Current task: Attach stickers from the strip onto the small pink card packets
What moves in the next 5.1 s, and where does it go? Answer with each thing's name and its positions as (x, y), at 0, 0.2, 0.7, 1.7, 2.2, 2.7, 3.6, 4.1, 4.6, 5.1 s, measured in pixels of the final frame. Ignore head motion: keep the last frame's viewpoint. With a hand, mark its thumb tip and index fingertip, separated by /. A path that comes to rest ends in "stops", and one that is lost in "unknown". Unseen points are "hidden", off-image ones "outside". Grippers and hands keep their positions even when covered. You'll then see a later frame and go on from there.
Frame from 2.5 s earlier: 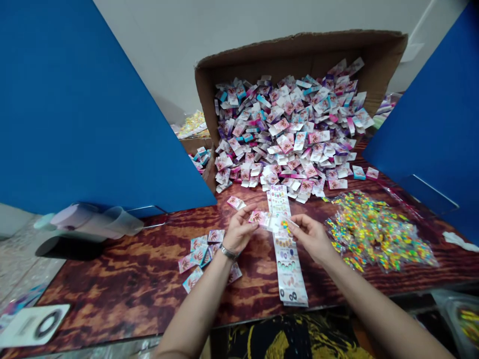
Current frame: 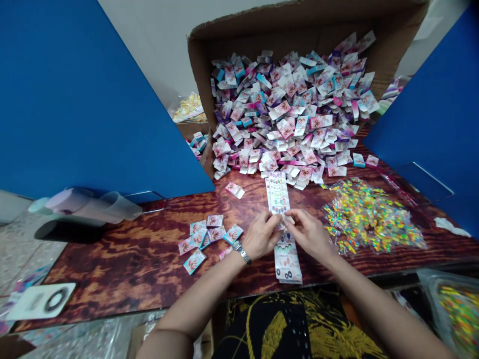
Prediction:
small pink card packet: (282, 221) (282, 219) (278, 218) (276, 218) (272, 222) (274, 226) (274, 228) (270, 224) (234, 230) (230, 231)
printed sticker strip: (284, 234) (284, 234) (284, 234) (284, 234) (284, 234) (284, 234) (284, 234) (284, 234) (284, 234) (271, 227)
left hand: (280, 231)/(283, 220) (280, 230)/(283, 219) (275, 230)/(276, 210) (273, 230)/(273, 210) (271, 232)/(269, 210) (270, 235)/(273, 216) (269, 238)/(275, 221) (270, 235)/(268, 215) (237, 234)/(233, 219) (271, 221)/(284, 226)
right hand: (289, 223)/(286, 217) (286, 221)/(284, 212) (283, 221)/(280, 216) (281, 227)/(279, 209) (281, 228)/(274, 212) (279, 229)/(275, 221) (278, 233)/(278, 227) (276, 235)/(269, 221) (282, 223)/(277, 202) (285, 244)/(275, 240)

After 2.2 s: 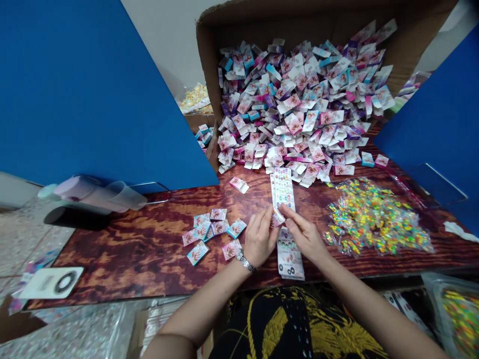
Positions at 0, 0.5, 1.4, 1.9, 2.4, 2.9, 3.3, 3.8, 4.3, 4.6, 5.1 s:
small pink card packet: (277, 217) (278, 221) (279, 224) (274, 219) (237, 224) (233, 225) stops
printed sticker strip: (285, 226) (285, 226) (285, 226) (285, 226) (285, 226) (281, 222) (291, 226) (286, 221) (297, 225) (293, 226) (292, 220)
tiny clear bag of colorful pieces: hidden hidden hidden hidden hidden hidden hidden hidden hidden (329, 233) (301, 218)
left hand: (276, 227)/(275, 206) (274, 230)/(278, 211) (272, 233)/(280, 216) (274, 230)/(273, 210) (240, 228)/(237, 213) (276, 216)/(289, 222) (283, 227)/(288, 224) (277, 221)/(281, 217) (288, 229)/(287, 224) (284, 226)/(281, 221) (287, 223)/(284, 219)
right hand: (286, 224)/(279, 207) (284, 225)/(280, 216) (282, 229)/(283, 222) (280, 231)/(274, 216) (286, 219)/(282, 198) (289, 239)/(279, 235) (300, 208)/(293, 206) (291, 238)/(278, 231) (305, 222)/(301, 217) (331, 234)/(324, 226) (311, 219)/(309, 213)

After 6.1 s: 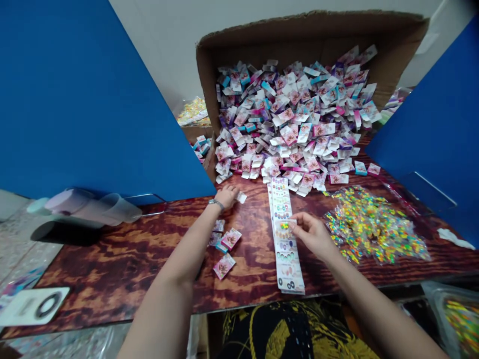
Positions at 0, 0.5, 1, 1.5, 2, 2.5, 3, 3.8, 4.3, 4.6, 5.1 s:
small pink card packet: (238, 196) (269, 220) (273, 223) (275, 225) (278, 225) (280, 227) (281, 228) (281, 230) (279, 228) (279, 227) (276, 230)
printed sticker strip: (284, 229) (278, 219) (279, 222) (280, 225) hidden hidden hidden hidden hidden hidden hidden
tiny clear bag of colorful pieces: (284, 226) (282, 216) (281, 221) (280, 224) hidden hidden hidden hidden hidden hidden hidden
left hand: (237, 200)/(241, 191) (272, 227)/(268, 214) (273, 230)/(275, 213) (273, 231)/(277, 216) (277, 231)/(281, 220) (276, 235)/(281, 223) (282, 239)/(285, 225) (278, 238)/(281, 219) (278, 238)/(277, 217) (277, 236)/(274, 214) (273, 241)/(273, 218)
right hand: (290, 225)/(289, 222) (284, 217)/(283, 215) (285, 222)/(282, 220) (286, 224)/(283, 225) (285, 227)/(282, 221) (285, 225)/(279, 216) (287, 230)/(282, 220) (286, 228)/(280, 224) (285, 228)/(278, 225) (286, 235)/(279, 220) (278, 239)/(273, 219)

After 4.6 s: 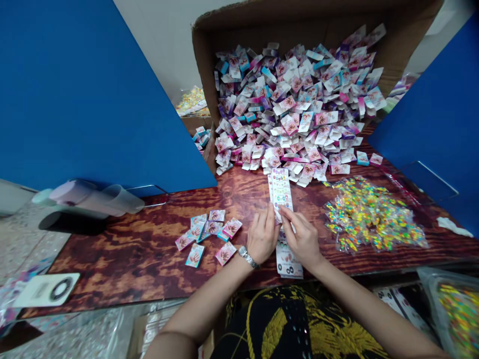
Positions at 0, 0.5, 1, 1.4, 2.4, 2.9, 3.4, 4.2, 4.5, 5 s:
small pink card packet: (278, 214) (275, 217) (275, 219) (275, 221) (276, 226) (253, 235) (232, 242) stops
left hand: (276, 224)/(273, 202) (272, 228)/(271, 206) (275, 228)/(267, 204) (275, 231)/(271, 208) (270, 235)/(274, 216) (242, 232)/(239, 212) (296, 256)/(299, 260) (281, 224)/(282, 218) (286, 229)/(287, 226) (275, 222)/(276, 219)
right hand: (285, 222)/(278, 208) (277, 227)/(272, 207) (282, 227)/(276, 210) (282, 228)/(274, 216) (277, 231)/(273, 223) (285, 220)/(280, 202) (282, 219)/(277, 199) (296, 237)/(284, 231) (292, 209)/(284, 204) (284, 238)/(271, 232)

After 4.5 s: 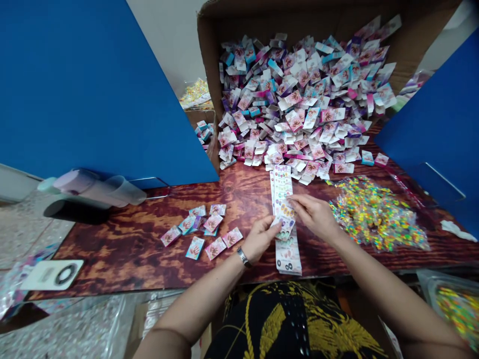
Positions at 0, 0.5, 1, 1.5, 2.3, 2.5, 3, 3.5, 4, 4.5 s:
printed sticker strip: (285, 220) (280, 219) (285, 219) (282, 223) (276, 214) (277, 215) (282, 214) (283, 215) (286, 221) (278, 211)
tiny clear bag of colorful pieces: hidden hidden hidden (324, 222) (280, 216) (280, 217) (284, 213) (286, 216) (291, 220) (277, 210)
bunch of pink card packets: hidden hidden hidden hidden hidden (231, 152) (231, 143) (254, 174) (255, 188) (255, 188)
left hand: (286, 226)/(288, 223) (276, 218)/(277, 216) (282, 223)/(282, 220) (279, 223)/(278, 221) (278, 219)/(275, 211) (278, 220)/(275, 214) (248, 147)/(240, 135) (254, 176)/(248, 164) (239, 217)/(242, 198) (258, 218)/(258, 202)
right hand: (294, 206)/(286, 201) (284, 235)/(272, 228) (291, 220)/(288, 212) (328, 223)/(327, 224) (284, 219)/(283, 220) (283, 219)/(281, 209) (290, 215)/(288, 210) (294, 218)/(291, 213) (298, 225)/(294, 218) (283, 214)/(281, 207)

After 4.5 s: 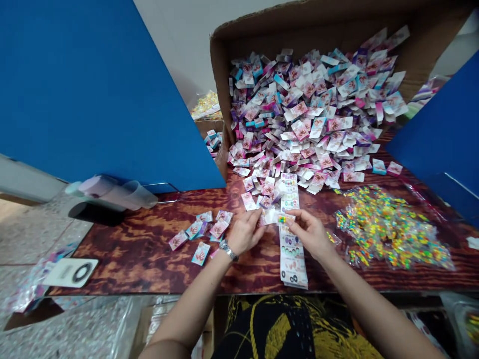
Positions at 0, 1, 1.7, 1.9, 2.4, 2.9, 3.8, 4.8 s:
small pink card packet: (270, 216) (279, 225) (284, 228) (286, 228) (285, 233) (285, 230) (283, 228) (246, 233)
left hand: (264, 226)/(264, 210) (278, 233)/(285, 219) (281, 240)/(287, 228) (289, 244)/(292, 227) (289, 240)/(290, 228) (285, 241)/(286, 223) (282, 239)/(281, 216) (295, 247)/(299, 249)
right hand: (289, 223)/(287, 216) (291, 227)/(289, 220) (289, 232)/(282, 220) (288, 232)/(284, 222) (294, 233)/(290, 227) (291, 230)/(287, 226) (290, 239)/(287, 222) (294, 220)/(289, 215)

